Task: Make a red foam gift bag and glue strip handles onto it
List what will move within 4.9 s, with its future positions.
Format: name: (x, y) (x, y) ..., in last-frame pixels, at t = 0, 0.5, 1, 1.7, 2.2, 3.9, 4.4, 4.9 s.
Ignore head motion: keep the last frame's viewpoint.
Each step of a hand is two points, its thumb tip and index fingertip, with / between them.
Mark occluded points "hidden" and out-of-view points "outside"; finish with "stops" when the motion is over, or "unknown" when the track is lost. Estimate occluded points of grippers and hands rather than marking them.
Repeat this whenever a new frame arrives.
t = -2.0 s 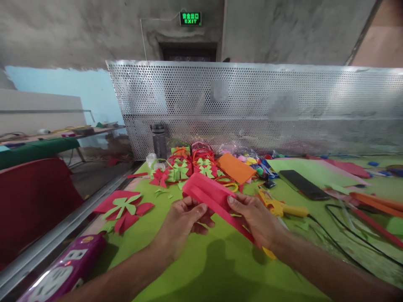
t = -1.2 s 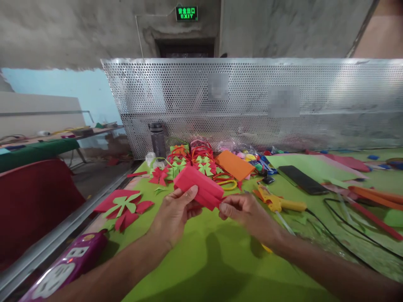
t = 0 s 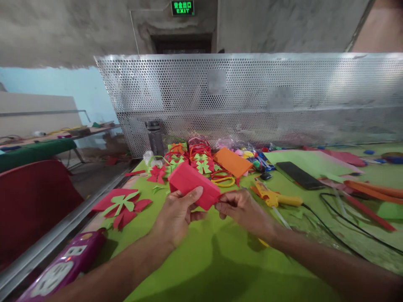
red foam gift bag: (194, 185) (190, 154) (188, 155) (179, 158) (167, 147) (186, 138) stops
yellow-handled scissors: (221, 180) (221, 180) (221, 180) (221, 180) (205, 177) hidden hidden (236, 179)
left hand: (206, 189)/(200, 186) (201, 154)/(195, 153) (202, 158)/(194, 154) (192, 159)/(183, 157) (178, 146)/(175, 146) (198, 133)/(195, 136) (201, 134)/(195, 139) (201, 136)/(195, 141)
right hand: (216, 205)/(221, 216) (242, 173)/(244, 179) (280, 193)/(280, 192) (227, 193)/(226, 188) (209, 178)/(207, 170) unknown

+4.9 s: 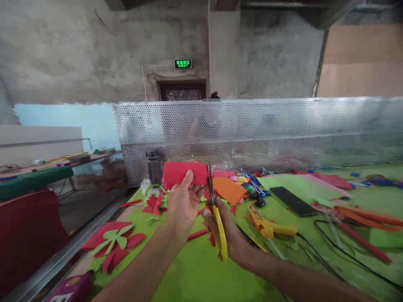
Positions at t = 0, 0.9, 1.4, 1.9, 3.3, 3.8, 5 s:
red foam gift bag: (185, 174) (198, 182) (204, 237) (202, 242) (202, 252) (207, 247) (185, 222)
yellow-handled scissors: (216, 215) (212, 230) (225, 248) stops
left hand: (196, 171)/(191, 175) (205, 181)/(201, 182) (212, 243)/(212, 241) (211, 259)/(209, 262) (211, 238)/(206, 247) (215, 254)/(214, 259) (193, 226)/(192, 224)
right hand: (202, 210)/(207, 212) (206, 224)/(208, 215) (209, 210)/(211, 212) (204, 222)/(206, 225) (202, 228)/(209, 237) (205, 219)/(213, 228) (205, 240)/(193, 238)

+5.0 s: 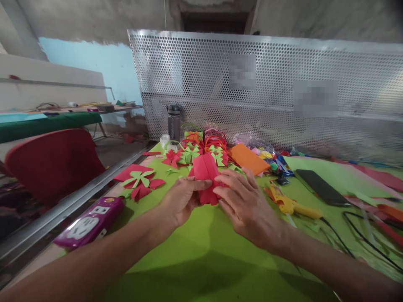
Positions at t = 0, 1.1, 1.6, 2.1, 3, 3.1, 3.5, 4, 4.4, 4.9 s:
red foam gift bag: (205, 178) (207, 185) (206, 191) (204, 193) (205, 199) (205, 199) (216, 194) (218, 207) (217, 207) (213, 198)
left hand: (213, 183)/(213, 181) (216, 187)/(212, 185) (217, 188)/(211, 190) (216, 188)/(208, 192) unknown
right hand: (224, 199)/(213, 194) (225, 200)/(216, 197) (229, 201)/(216, 196) (227, 210)/(213, 195) (224, 205)/(214, 201) (223, 207)/(214, 204) (234, 185)/(229, 191) (229, 203)/(221, 200) (223, 193)/(219, 195) (224, 202)/(215, 194)

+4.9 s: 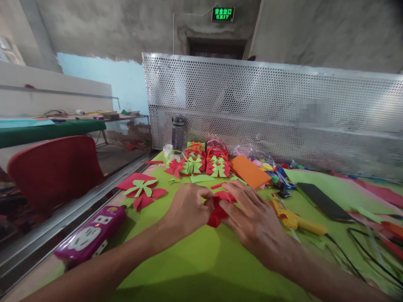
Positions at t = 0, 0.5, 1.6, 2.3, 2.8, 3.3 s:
red foam gift bag: (219, 210) (219, 210) (218, 199) (210, 194) (206, 198) (208, 202)
yellow hot glue gun: (291, 219) (291, 219) hidden (271, 216) (237, 222) (238, 225)
left hand: (214, 207)/(221, 207) (215, 213)/(223, 215) (208, 189)/(204, 200) (201, 187)/(200, 197) (200, 189)/(203, 199) (203, 193)/(203, 206)
right hand: (229, 214)/(220, 205) (216, 223)/(219, 210) unknown

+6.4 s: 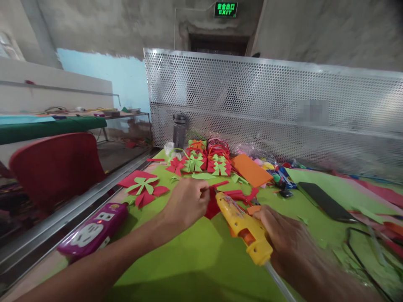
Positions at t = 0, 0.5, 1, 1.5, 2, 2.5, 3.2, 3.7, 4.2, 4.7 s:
red foam gift bag: (212, 204) (212, 205) (213, 204) (212, 204) (213, 203) (217, 200) (221, 207) (221, 208) (219, 211) (219, 212)
yellow hot glue gun: hidden hidden (245, 226) (243, 227) (247, 226) (278, 195) (292, 220) stops
left hand: (207, 193)/(203, 205) (207, 193)/(204, 205) (207, 192)/(204, 204) (207, 193)/(206, 206) (205, 193)/(203, 204) (208, 192)/(204, 203) (212, 197)/(209, 210) (208, 200)/(212, 210) (205, 209)/(213, 210) (208, 207)/(215, 210)

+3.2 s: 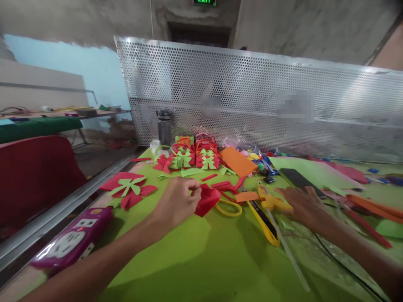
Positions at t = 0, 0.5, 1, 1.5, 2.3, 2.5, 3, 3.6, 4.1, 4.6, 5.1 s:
red foam gift bag: (207, 199) (207, 200) (206, 203) (206, 204) (208, 208) (208, 209) (207, 212) (208, 208) (206, 207) (207, 202) (208, 177)
left hand: (198, 191)/(196, 204) (194, 194)/(199, 204) (193, 203)/(200, 203) (195, 200)/(202, 203) (193, 204)/(203, 206) (193, 204)/(201, 206) (194, 204)/(202, 207) (196, 203)/(203, 206) (200, 197)/(200, 204) (202, 188)/(206, 195) (170, 158)/(176, 154)
right hand: (284, 206)/(273, 191) (210, 192)/(206, 184) (212, 193)/(205, 193) (214, 191)/(209, 195) (218, 195)/(213, 201) (220, 196)/(213, 203) (214, 195)/(212, 202) (218, 196)/(211, 201) (214, 192)/(211, 199) (215, 192)/(210, 197) (220, 164)/(224, 173)

